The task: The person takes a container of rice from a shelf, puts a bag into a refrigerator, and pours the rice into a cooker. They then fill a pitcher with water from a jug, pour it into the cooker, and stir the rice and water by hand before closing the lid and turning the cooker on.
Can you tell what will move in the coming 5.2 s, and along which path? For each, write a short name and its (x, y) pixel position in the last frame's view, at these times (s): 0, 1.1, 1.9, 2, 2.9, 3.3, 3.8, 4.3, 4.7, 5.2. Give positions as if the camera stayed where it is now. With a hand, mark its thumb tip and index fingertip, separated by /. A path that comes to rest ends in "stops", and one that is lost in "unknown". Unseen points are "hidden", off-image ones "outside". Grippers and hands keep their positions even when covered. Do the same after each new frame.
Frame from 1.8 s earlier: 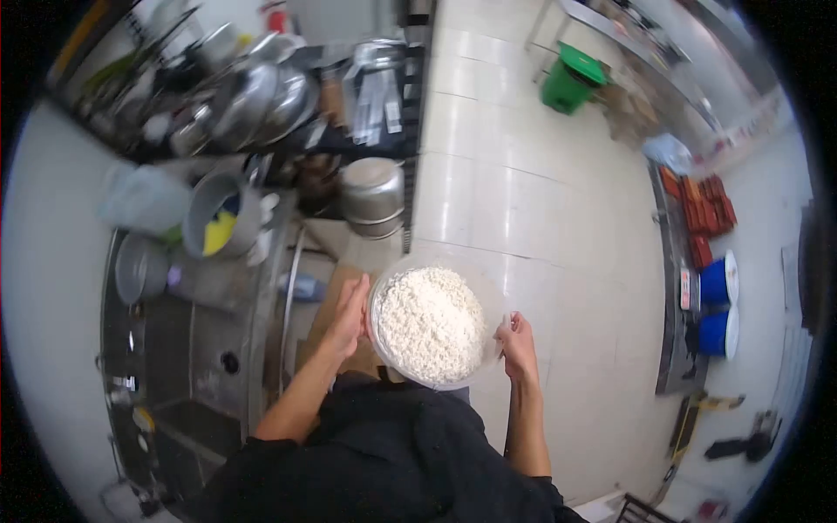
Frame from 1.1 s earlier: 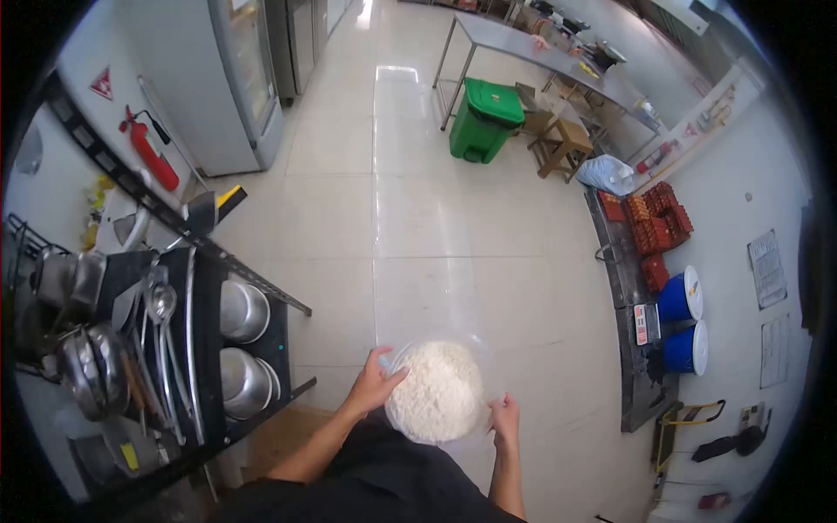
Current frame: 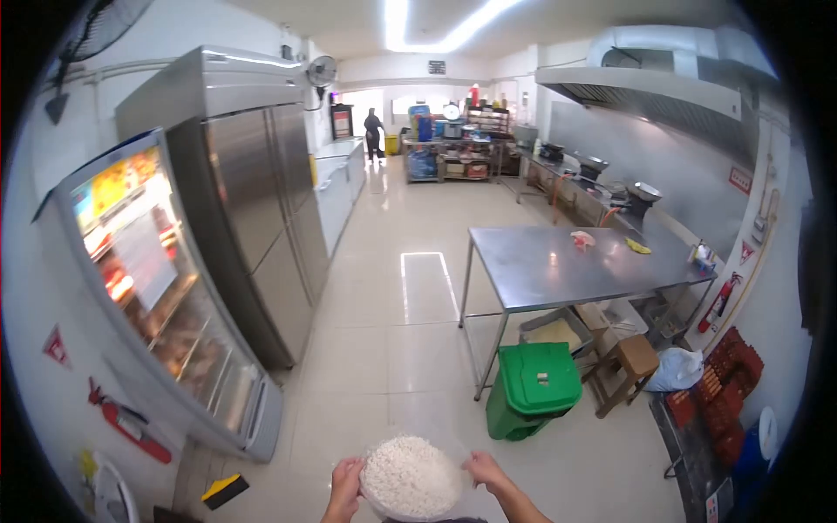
clear plastic rice container: (413, 476) (495, 232) (501, 219) stops
red and clear food bag: (582, 239) (582, 239) (582, 239) (582, 239) (588, 242) (556, 178) (492, 168) (471, 150) (456, 158) (443, 172)
left hand: (362, 460)/(359, 458) (476, 211)/(477, 216) (428, 222)/(426, 224) (407, 230)/(406, 228) (479, 215)/(476, 218) (497, 205)/(496, 210) (481, 175)/(487, 179) (462, 156)/(465, 159) (453, 164)/(453, 167) (441, 178)/(436, 180)
right hand: (463, 458)/(465, 459) (518, 241)/(520, 240) (525, 221)/(530, 218) (526, 200)/(531, 196) (591, 240)/(593, 246) (555, 181)/(555, 184) (501, 168)/(501, 169) (476, 152)/(477, 153) (465, 162)/(462, 162) (444, 167)/(437, 166)

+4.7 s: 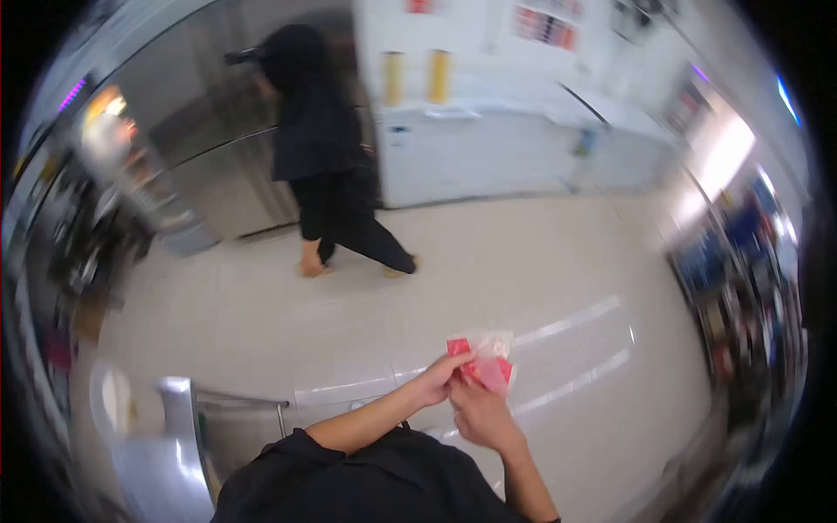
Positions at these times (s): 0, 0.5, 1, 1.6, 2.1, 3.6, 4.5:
red and clear food bag: (480, 362) (325, 320) (237, 275) (186, 243) (130, 245) (97, 191) (134, 117)
glass refrigerator door: (141, 170) (141, 170) (141, 170) (141, 170) (141, 170) (104, 150) (128, 127)
left hand: (472, 355)/(483, 356) (318, 319)/(316, 306) (245, 275)/(249, 277) (183, 253)/(190, 255) (130, 255)/(134, 256) (97, 192)/(100, 189) (135, 113)/(136, 114)
right hand: (460, 408)/(452, 392) (343, 318)/(341, 291) (240, 302)/(239, 259) (188, 240)/(186, 243) (134, 233)/(138, 238) (97, 202)/(100, 194) (104, 199)/(115, 194)

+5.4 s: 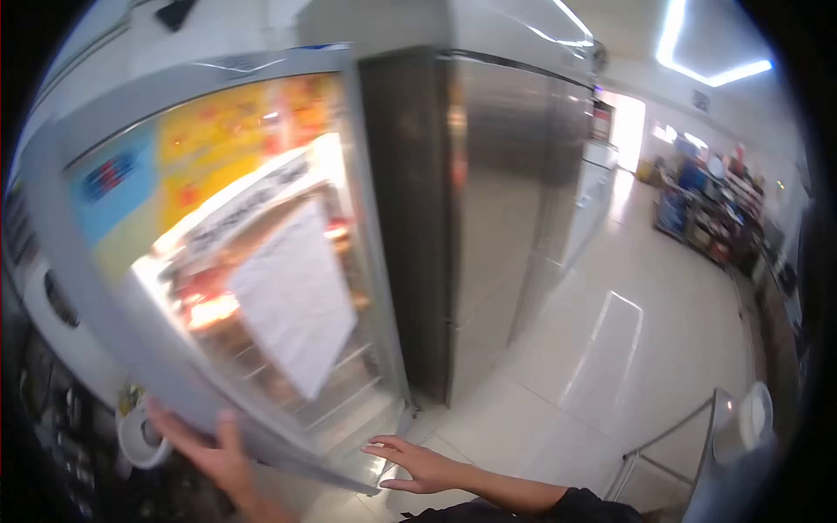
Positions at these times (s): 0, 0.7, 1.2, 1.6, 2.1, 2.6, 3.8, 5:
clear plastic rice container: (745, 425) (745, 425) (745, 425) (745, 428) (744, 432) (752, 438) hidden (769, 286)
left hand: (215, 411)/(150, 400) (542, 314)/(528, 299) (675, 297)/(675, 297) unknown
right hand: (383, 484)/(366, 449) (614, 351)/(610, 344) (763, 365)/(765, 363) unknown

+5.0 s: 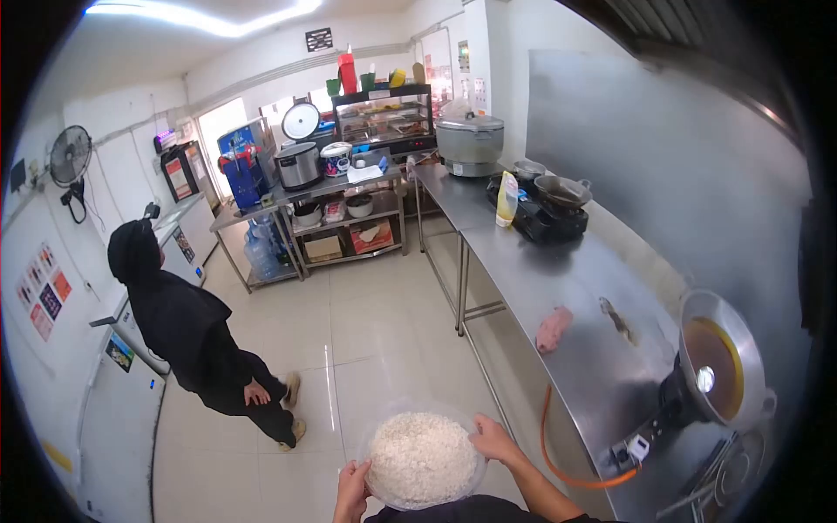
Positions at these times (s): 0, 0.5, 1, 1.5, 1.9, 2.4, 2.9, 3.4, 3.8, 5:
clear plastic rice container: (420, 454) (440, 297) (454, 215) (450, 190) (448, 177) (446, 169) (447, 167) (451, 173) stops
round metal rice cooker lid: (469, 123) (469, 123) (469, 123) (469, 123) (469, 123) (468, 124) (465, 103) (446, 89) (452, 98) (545, 287)
left hand: (368, 460)/(372, 462) (405, 281)/(398, 291) (425, 201)/(422, 209) (426, 175)/(423, 180) (429, 168)/(424, 171) (432, 161)/(429, 163) (432, 158)/(430, 161) (433, 162)/(434, 166) (433, 161)/(435, 165) (416, 174)/(420, 179)
right hand: (473, 438)/(476, 433) (483, 309)/(485, 304) (484, 217)/(485, 214) (476, 193)/(477, 191) (468, 171)/(470, 173) (466, 108)/(471, 106) (468, 89)/(474, 90) (452, 78)/(455, 80) (455, 79)/(458, 81) (560, 272)/(567, 280)

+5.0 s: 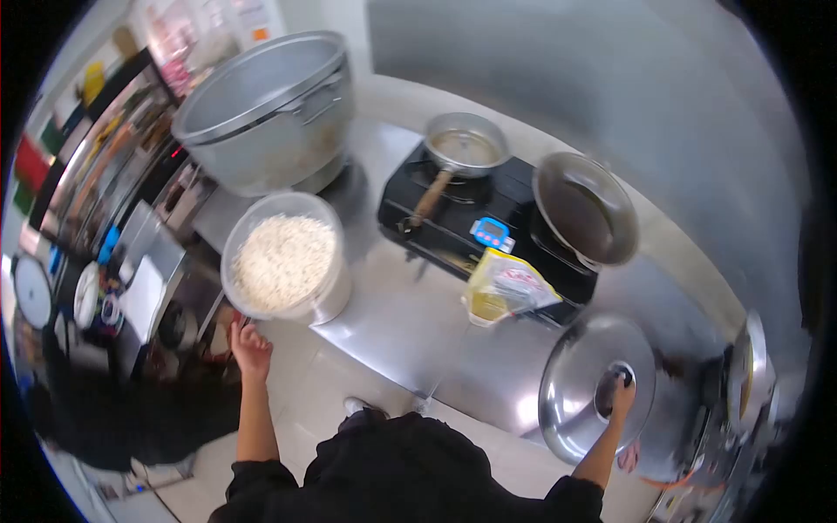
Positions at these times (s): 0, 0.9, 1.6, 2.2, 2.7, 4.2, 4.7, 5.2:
clear plastic rice container: (286, 260) (298, 255) (276, 344) (141, 118) (200, 42) (228, 42) (220, 70) (252, 7)
round metal rice cooker lid: (598, 390) (625, 360) stops
left hand: (234, 324)/(251, 330) (271, 338)/(282, 334) (274, 359)/(290, 354) (72, 213)/(96, 190) (117, 75)/(124, 86) (228, 284)/(232, 276) (243, 322)/(248, 319) (253, 339)/(256, 339)
right hand: (623, 377)/(628, 375) (250, 318)/(259, 318) (171, 357)/(178, 355) (111, 53)/(132, 72) (240, 13)/(243, 20) (244, 10)/(238, 28) (232, 44)/(230, 61) (275, 7)/(266, 18)

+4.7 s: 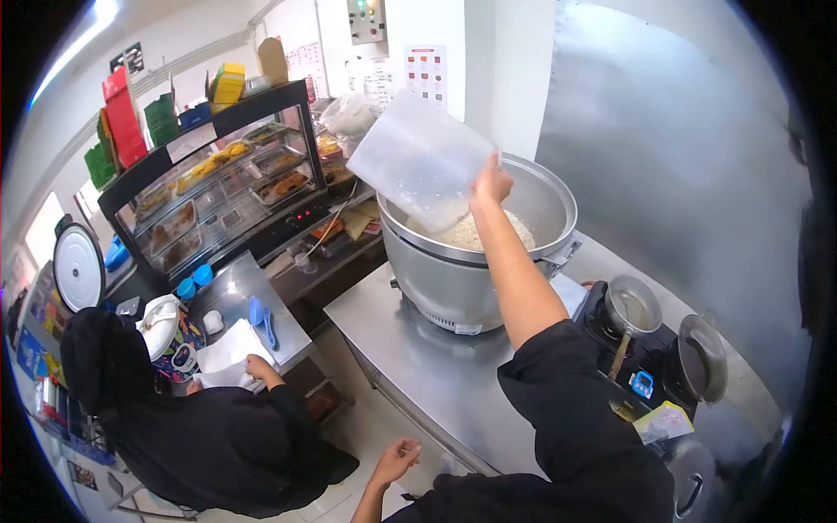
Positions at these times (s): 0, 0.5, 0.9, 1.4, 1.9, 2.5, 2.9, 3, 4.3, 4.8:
clear plastic rice container: (422, 160) (458, 98) (468, 132) (451, 133) (463, 104) (460, 106) (441, 111) (449, 102) (571, 329) (544, 361)
left hand: (419, 450)/(419, 445) (412, 463)/(408, 461) (403, 462)/(394, 459) (430, 448)/(426, 449) (426, 455)/(421, 456) (433, 459)/(427, 459) (437, 449)/(432, 450) (438, 438)/(436, 438) (415, 216)/(411, 222) (420, 216)/(413, 223)
right hand: (496, 154)/(480, 170) (517, 124)/(503, 130) (519, 162)/(510, 162) (498, 159)/(491, 161) (500, 144)/(493, 142) (500, 143)/(494, 141) (506, 128)/(492, 132) (523, 112)/(510, 120) (574, 397)/(583, 386) (539, 419)/(535, 394)

